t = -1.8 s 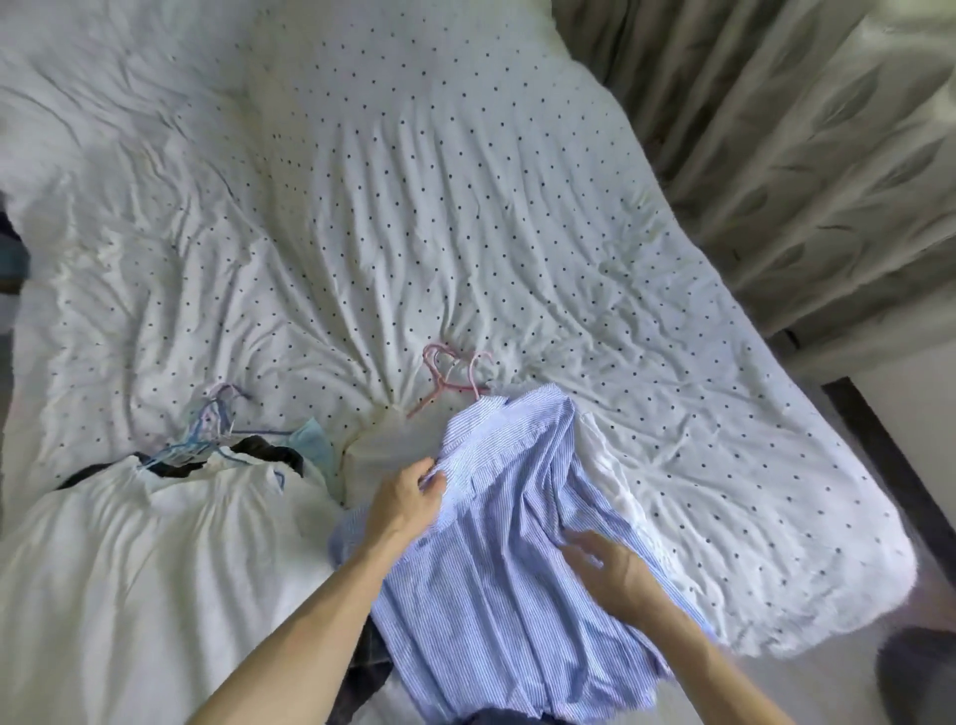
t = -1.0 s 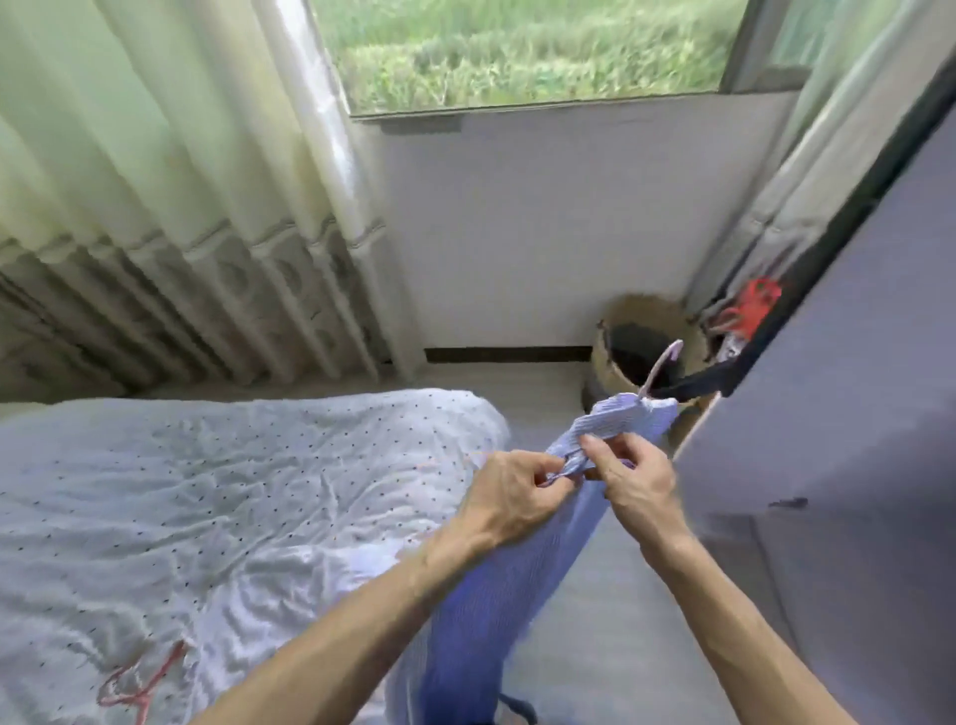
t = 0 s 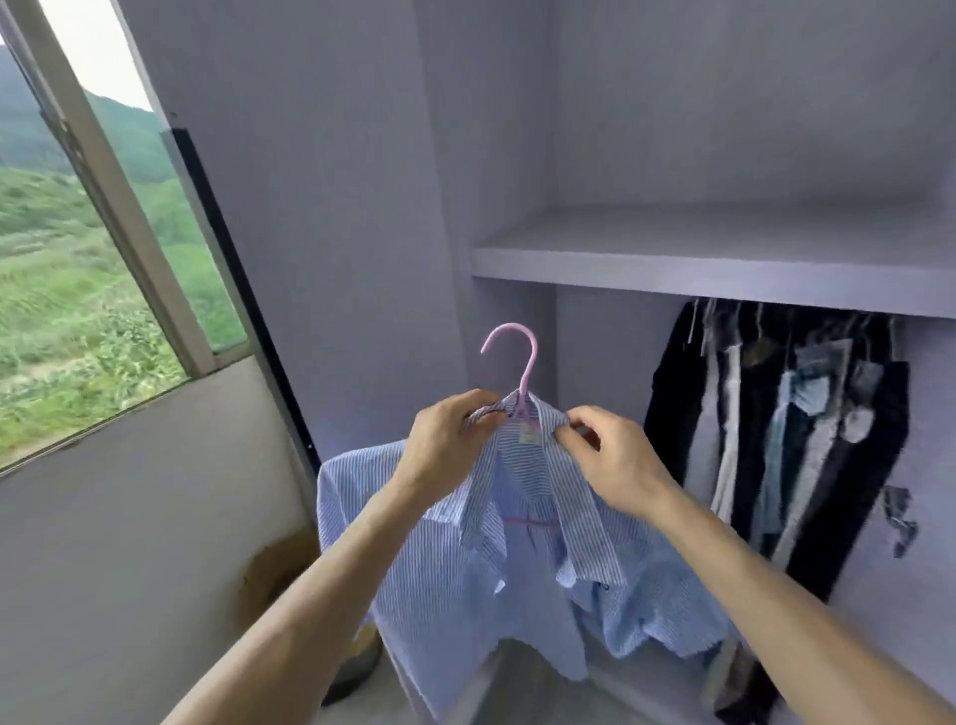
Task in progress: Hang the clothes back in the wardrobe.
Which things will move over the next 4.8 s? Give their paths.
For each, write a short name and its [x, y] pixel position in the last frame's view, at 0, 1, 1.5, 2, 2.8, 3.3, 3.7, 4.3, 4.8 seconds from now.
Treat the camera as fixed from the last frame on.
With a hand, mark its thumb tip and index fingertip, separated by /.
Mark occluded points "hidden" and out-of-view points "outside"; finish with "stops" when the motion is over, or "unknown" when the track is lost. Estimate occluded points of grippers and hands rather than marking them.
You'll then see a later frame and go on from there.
blue striped shirt on pink hanger: [515, 553] [565, 557] [603, 569] [610, 487] [626, 475] [631, 476] [634, 494] stops
left hand: [500, 413]/[502, 407] [541, 368]/[541, 361] [517, 367]/[509, 318] [588, 269]/[585, 235] [592, 270]/[584, 237] [591, 271]/[582, 236] [558, 354]/[550, 308] outside unknown
right hand: [558, 427]/[563, 442] [642, 468]/[652, 486] [626, 481]/[635, 502] [644, 398]/[651, 412] [655, 364]/[650, 372] [644, 378]/[644, 380] [629, 389]/[628, 380] [362, 628]/[345, 622] outside

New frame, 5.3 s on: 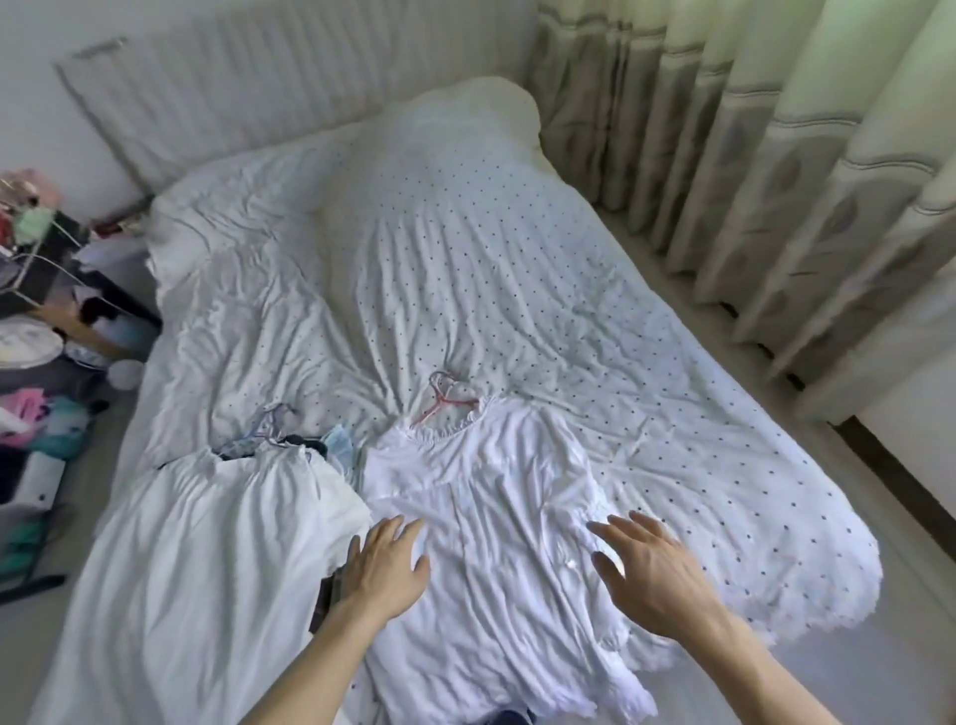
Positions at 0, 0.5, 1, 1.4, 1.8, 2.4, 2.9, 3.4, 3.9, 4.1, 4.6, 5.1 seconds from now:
white ruffle-neck blouse on coral hanger: [493, 561] [493, 561] [484, 540] [480, 520] [542, 606] outside outside hidden hidden hidden hidden hidden
left hand: [425, 551]/[421, 515] [406, 454]/[396, 430] [390, 444]/[385, 445] [417, 425]/[405, 432] [560, 480]/[552, 482] unknown
right hand: [593, 548]/[587, 512] [503, 488]/[505, 462] [490, 507]/[499, 477] [484, 472]/[506, 470] [572, 455]/[565, 461] outside unknown

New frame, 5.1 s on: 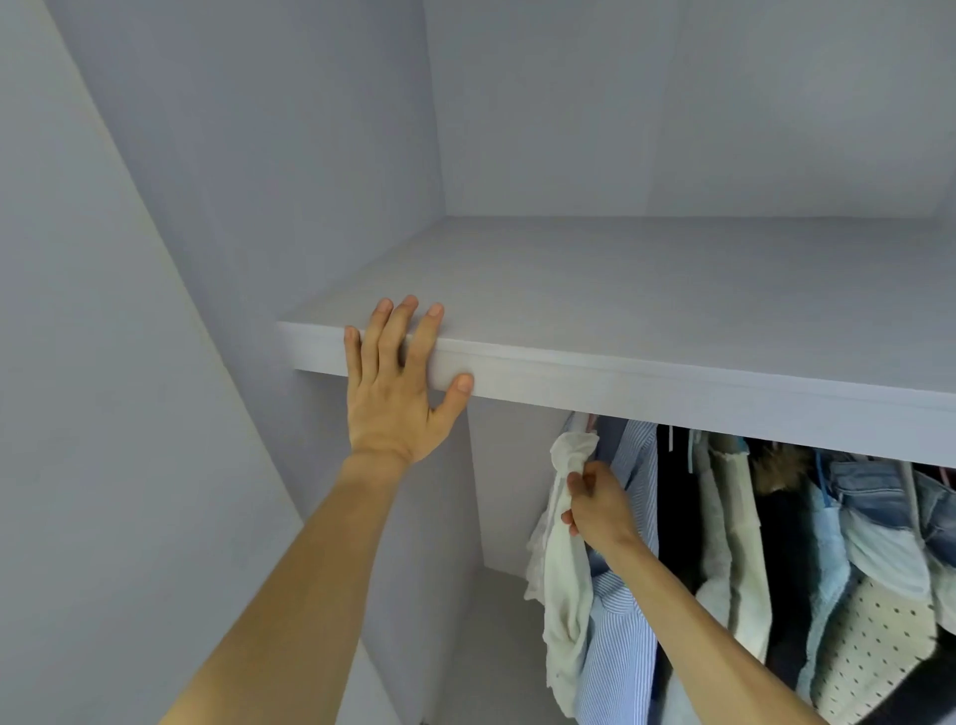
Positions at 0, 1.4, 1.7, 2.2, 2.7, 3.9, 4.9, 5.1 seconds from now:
white ruffle-neck blouse on coral hanger: [565, 576] [576, 627] stops
right hand: [575, 472]/[571, 483] outside unknown

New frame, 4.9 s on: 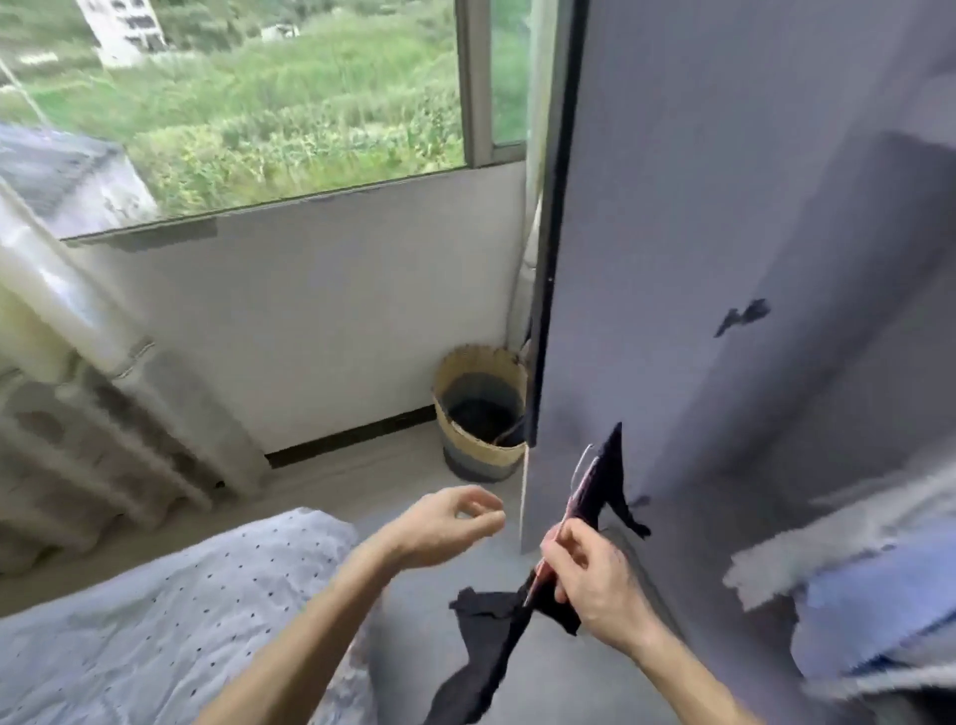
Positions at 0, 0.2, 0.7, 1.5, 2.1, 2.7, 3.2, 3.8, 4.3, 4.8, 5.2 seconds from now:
black top on pale pink hanger: [515, 613] [598, 565] [759, 534] [854, 462] outside outside outside outside stops
left hand: [504, 512]/[505, 508] [656, 395]/[657, 427] [854, 316]/[870, 343] outside outside outside outside [650, 449]/[651, 424] outside outside unknown
right hand: [546, 540]/[551, 563] [635, 503]/[638, 525] [844, 508]/[852, 489] [902, 514]/[903, 526] outside outside outside [768, 443]/[756, 429] [345, 666]/[324, 646] outside outside

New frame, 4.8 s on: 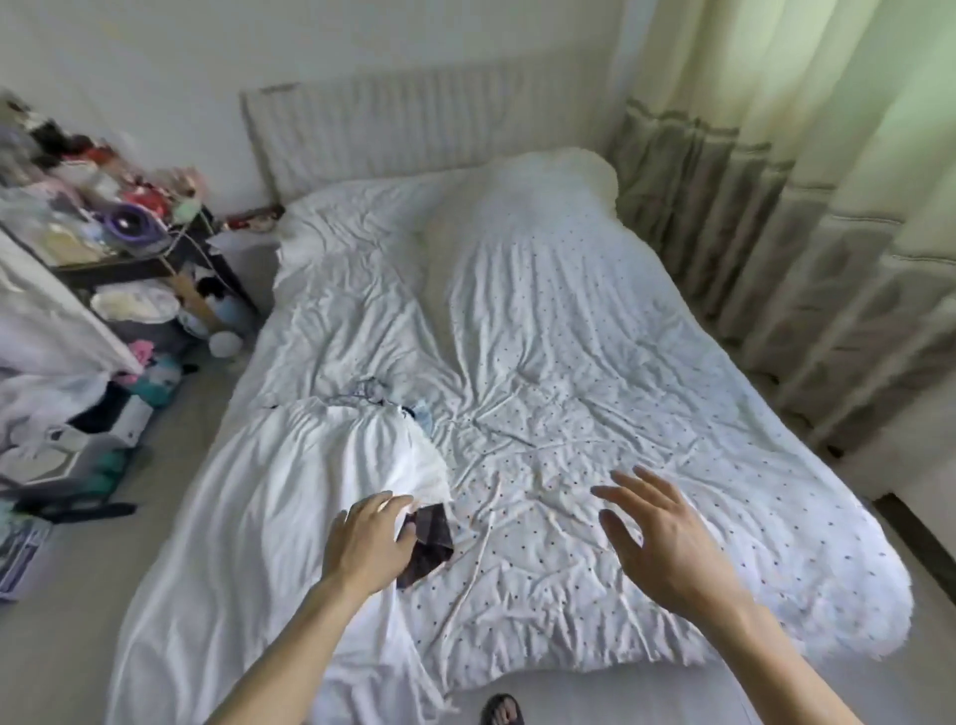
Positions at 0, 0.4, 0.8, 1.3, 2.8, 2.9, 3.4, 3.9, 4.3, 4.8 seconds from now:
long white skirt on blue hanger: [269, 546] [269, 546] [269, 546] [340, 513] outside outside hidden hidden hidden hidden
left hand: [410, 526]/[410, 504] [310, 529]/[308, 505] [300, 449]/[300, 433] [297, 408]/[295, 393] outside outside unknown
right hand: [603, 516]/[593, 492] [462, 502]/[454, 484] [396, 439]/[402, 425] [389, 413]/[400, 409] unknown

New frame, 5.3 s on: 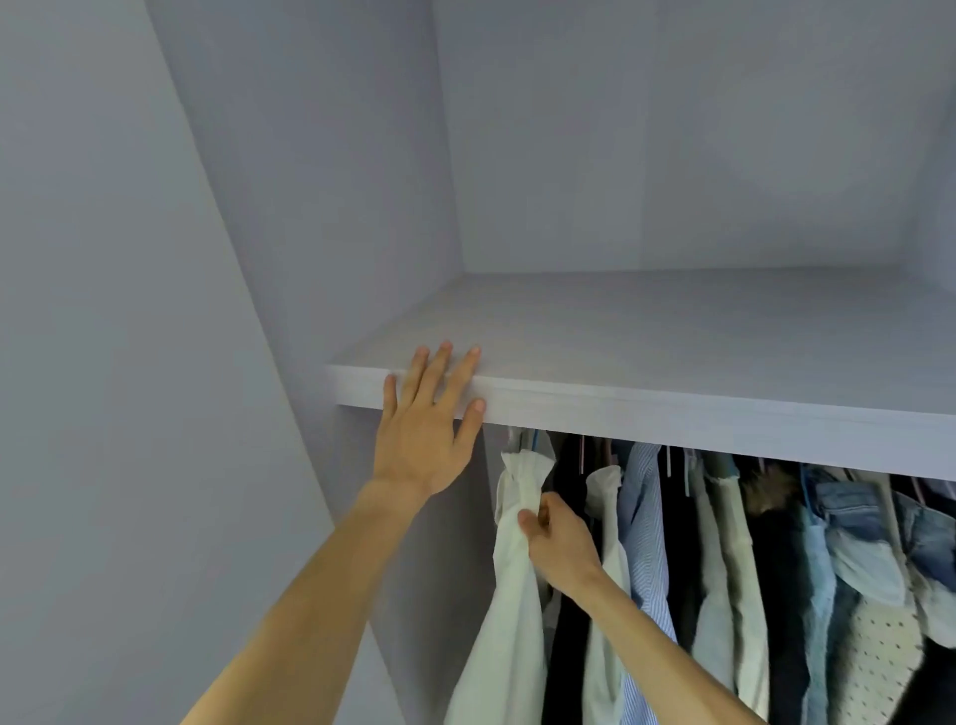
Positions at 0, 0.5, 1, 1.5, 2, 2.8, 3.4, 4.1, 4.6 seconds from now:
long white skirt on blue hanger: [508, 605] [530, 571] [528, 625] [528, 625] hidden hidden hidden hidden hidden
left hand: [476, 399]/[468, 344] [480, 398]/[464, 349] [479, 403]/[455, 354] outside unknown
right hand: [524, 512]/[532, 525] [537, 497]/[541, 502] [543, 549]/[553, 528] outside unknown

